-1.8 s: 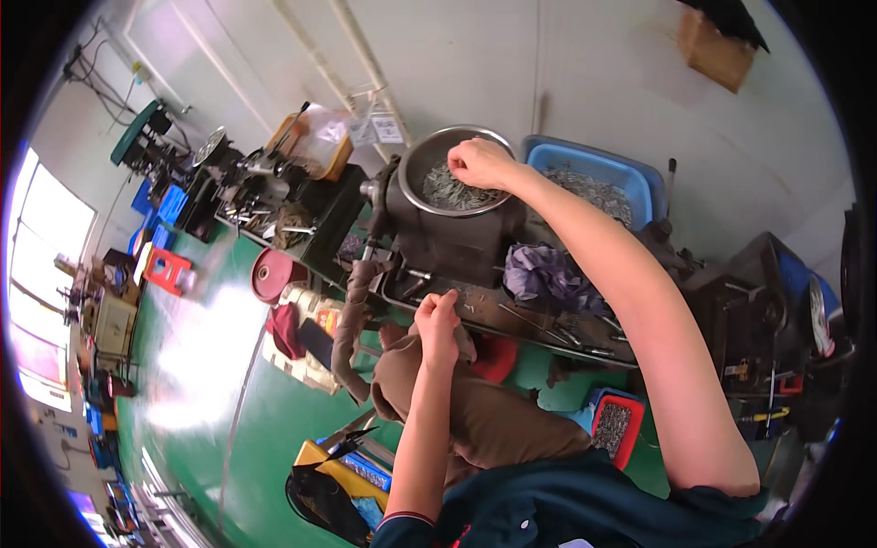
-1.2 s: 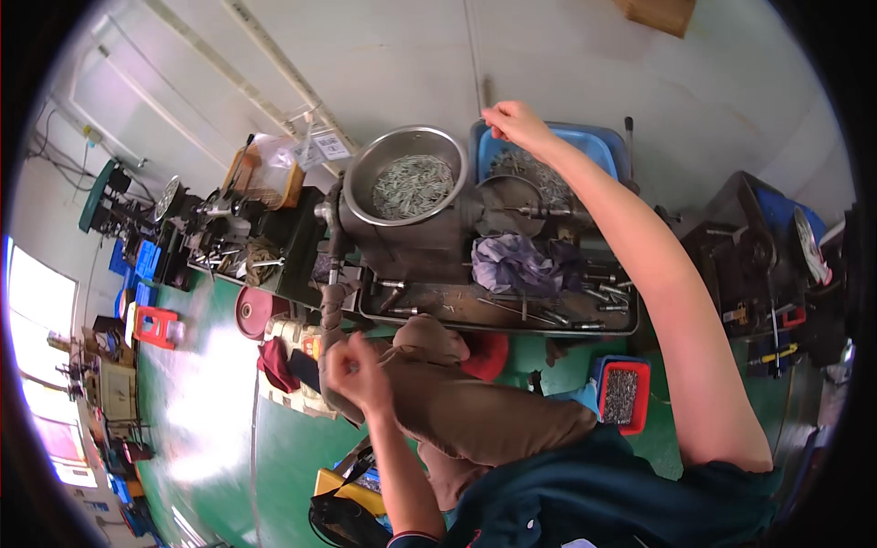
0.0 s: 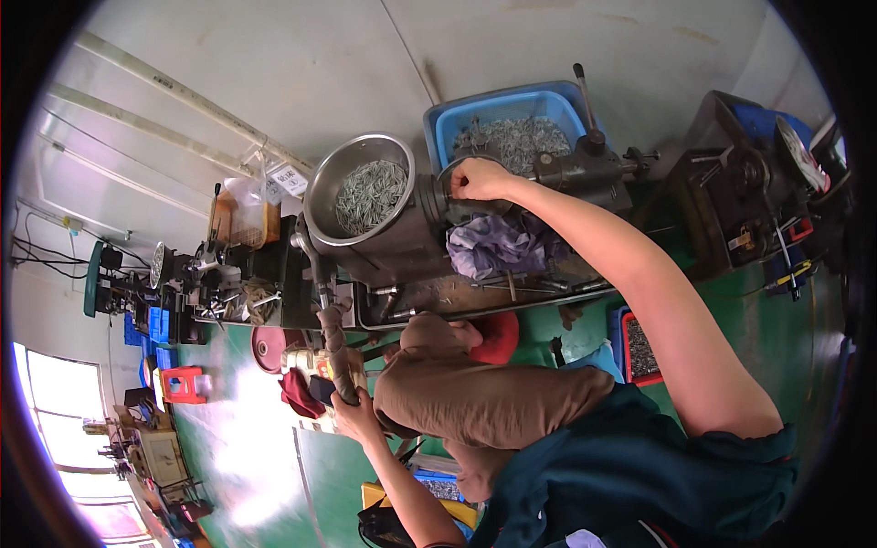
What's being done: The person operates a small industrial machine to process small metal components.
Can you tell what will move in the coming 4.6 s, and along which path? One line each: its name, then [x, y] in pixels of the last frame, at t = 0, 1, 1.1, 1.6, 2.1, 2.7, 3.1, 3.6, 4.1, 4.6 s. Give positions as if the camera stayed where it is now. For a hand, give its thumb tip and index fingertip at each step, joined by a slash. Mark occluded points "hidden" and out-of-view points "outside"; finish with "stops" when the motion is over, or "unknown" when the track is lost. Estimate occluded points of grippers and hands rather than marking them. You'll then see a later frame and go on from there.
cloth-wrapped machine lever: [334, 342] [306, 341] [305, 342] [305, 342] [304, 342] [306, 342] [303, 341] [320, 343] [330, 341] [330, 342]
steel feed lever with black grip: [585, 99] [585, 99] [583, 98] [635, 144] [638, 155] [632, 153] [558, 96] stops
left hand: [357, 390]/[346, 395] [312, 384]/[302, 386] [310, 385]/[302, 387] [311, 385]/[303, 388] [314, 387]/[300, 384] [312, 388]/[301, 385] [311, 385]/[301, 384] [329, 391]/[324, 395] [345, 389]/[337, 393] [345, 390]/[339, 396]
right hand: [462, 194]/[460, 193] [495, 132]/[502, 120] [533, 107]/[543, 98] [652, 148]/[674, 154] [655, 163]/[678, 174] [653, 163]/[675, 173] [520, 135]/[522, 122] [462, 197]/[459, 194] [480, 149]/[484, 140] [360, 199]/[360, 193]

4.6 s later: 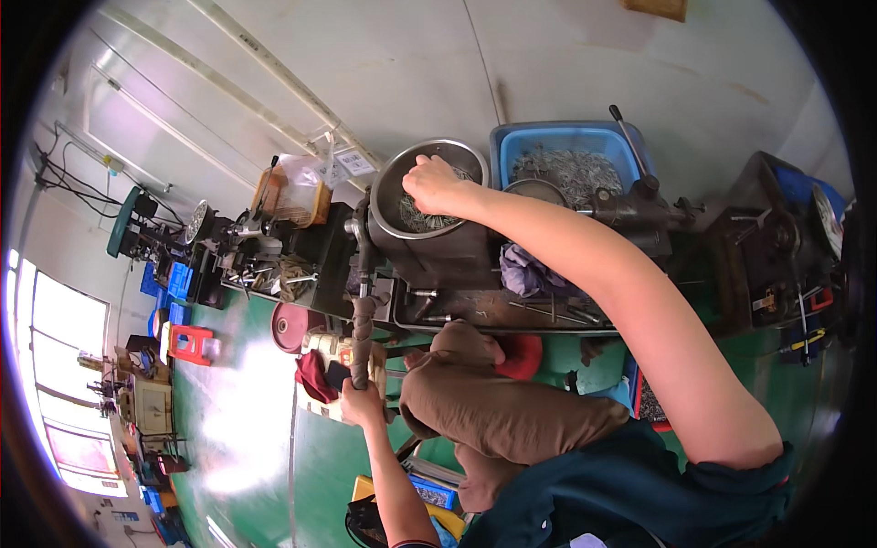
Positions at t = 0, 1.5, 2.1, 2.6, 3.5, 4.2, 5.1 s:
cloth-wrapped machine lever: [362, 332] [360, 331] [359, 332] [335, 327] [336, 326] [334, 326] [330, 332]
steel feed lever with black grip: [629, 140] [629, 140] [629, 140] [629, 140] [685, 200] [684, 202] [622, 140]
small metal pin: [410, 193] [507, 202] [507, 207] [508, 213] hidden hidden hidden
left hand: [366, 381]/[359, 386] [365, 380]/[357, 386] [363, 380]/[354, 385] [329, 371]/[321, 368] [334, 373]/[320, 366] [331, 372]/[320, 366] [330, 376]/[322, 373]
right hand: [422, 200]/[424, 194] [514, 217]/[511, 207] [515, 216]/[513, 210] [519, 196]/[523, 193] [700, 210]/[719, 226] [700, 215]/[719, 229] [526, 208]/[525, 204]

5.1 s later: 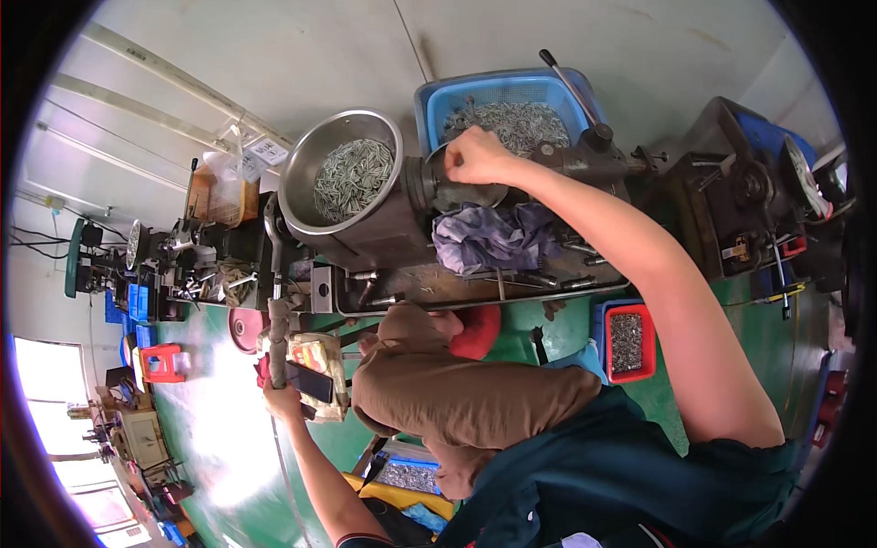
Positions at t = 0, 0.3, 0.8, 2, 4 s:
cloth-wrapped machine lever: [278, 333] [299, 333] [305, 329] [304, 330] [279, 329]
steel feed lever with black grip: [569, 86] [569, 86] [569, 86] [569, 86] [596, 92]
small metal pin: hidden hidden hidden [436, 151] [443, 180]
left hand: [287, 379]/[279, 378] [311, 385]/[304, 387] [317, 380]/[309, 383] [316, 378]/[312, 386] [286, 376]/[279, 375]
right hand: [460, 171]/[459, 167] [452, 181]/[449, 177] [458, 106]/[461, 99] [457, 160]/[450, 152] [564, 86]/[580, 85]

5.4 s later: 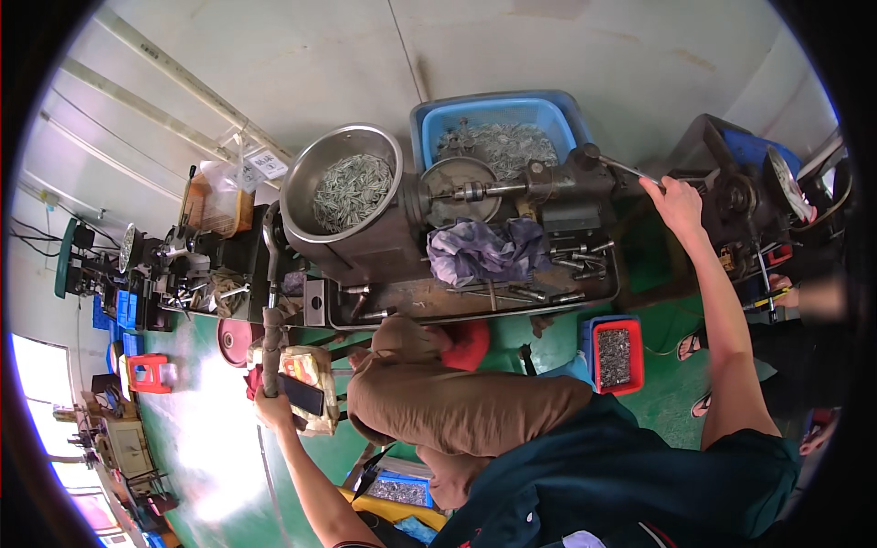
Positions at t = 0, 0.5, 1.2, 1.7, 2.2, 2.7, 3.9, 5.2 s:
cloth-wrapped machine lever: [271, 341] [272, 340] [296, 342] [296, 342] [296, 341] [294, 342] [295, 342] [309, 354]
steel feed lever with black grip: [629, 170] [566, 107] stops
small metal pin: hidden hidden hidden hidden [337, 184] [431, 165] [468, 215] [536, 307]
left hand: [276, 388]/[268, 384] [276, 388]/[268, 385] [306, 395]/[302, 399] [308, 392]/[300, 395] [306, 391]/[301, 397] [306, 391]/[302, 399] [303, 388]/[288, 391] [530, 318]/[527, 310]
right hand: [646, 181]/[667, 195] [468, 176]/[467, 166] [446, 196]/[441, 190] [365, 160]/[362, 160] [349, 182]/[347, 184] [439, 163]/[434, 156] [483, 213]/[471, 213] [551, 303]/[548, 302]

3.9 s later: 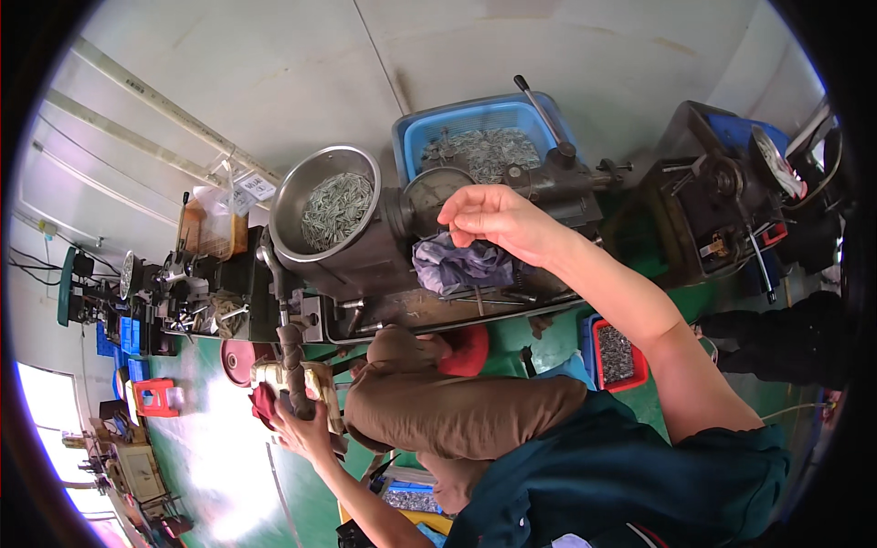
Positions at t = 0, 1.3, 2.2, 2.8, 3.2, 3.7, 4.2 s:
small metal pin: [443, 226] [517, 310] [515, 316] [551, 301] [523, 283] [418, 191] [421, 202]
left hand: [304, 403]/[289, 406] [513, 321]/[509, 314] [506, 322]/[510, 321] [405, 218]/[389, 200] [279, 364]/[275, 365] [312, 401]/[301, 409] [311, 400]/[297, 409]
right hand: [456, 223]/[445, 225] [532, 305]/[528, 304] [534, 312]/[534, 310] [557, 295]/[563, 298] [530, 275]/[536, 282] [427, 198]/[431, 194] [432, 205]/[429, 205]

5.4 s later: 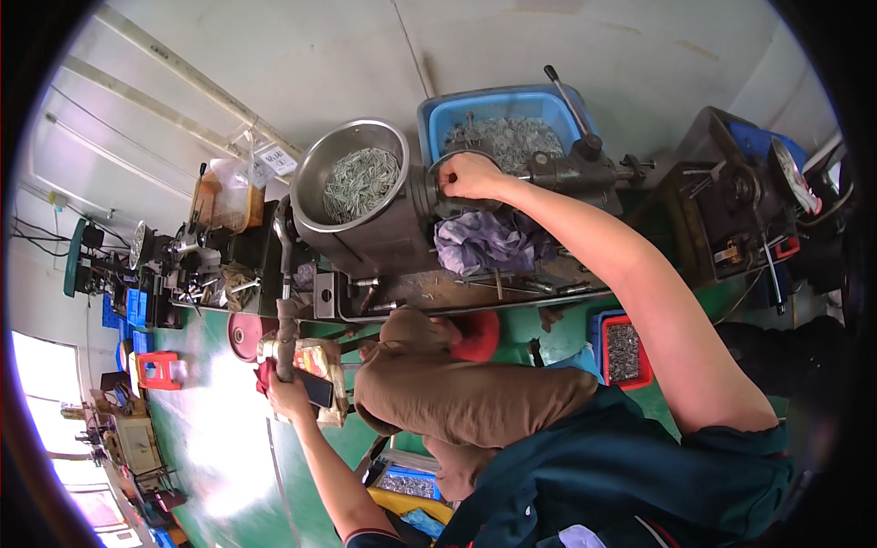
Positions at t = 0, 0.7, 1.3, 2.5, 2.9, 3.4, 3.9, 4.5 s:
steel feed lever with black grip: [567, 100] [619, 127] [634, 159] [561, 99] stops
small metal pin: hidden hidden hidden hidden hidden hidden [352, 170] [385, 114]
left hand: [292, 373]/[277, 373] [285, 372]/[271, 366] [285, 371]/[271, 370] [287, 372]/[276, 373] [310, 377]/[299, 382] [320, 377]/[313, 385] stops
right hand: [450, 190]/[448, 187] [618, 118]/[630, 116] [648, 169]/[673, 184] [460, 173]/[460, 167] [450, 189]/[447, 184] [464, 163]/[469, 158] [362, 168]/[362, 165] [384, 120]/[392, 115]

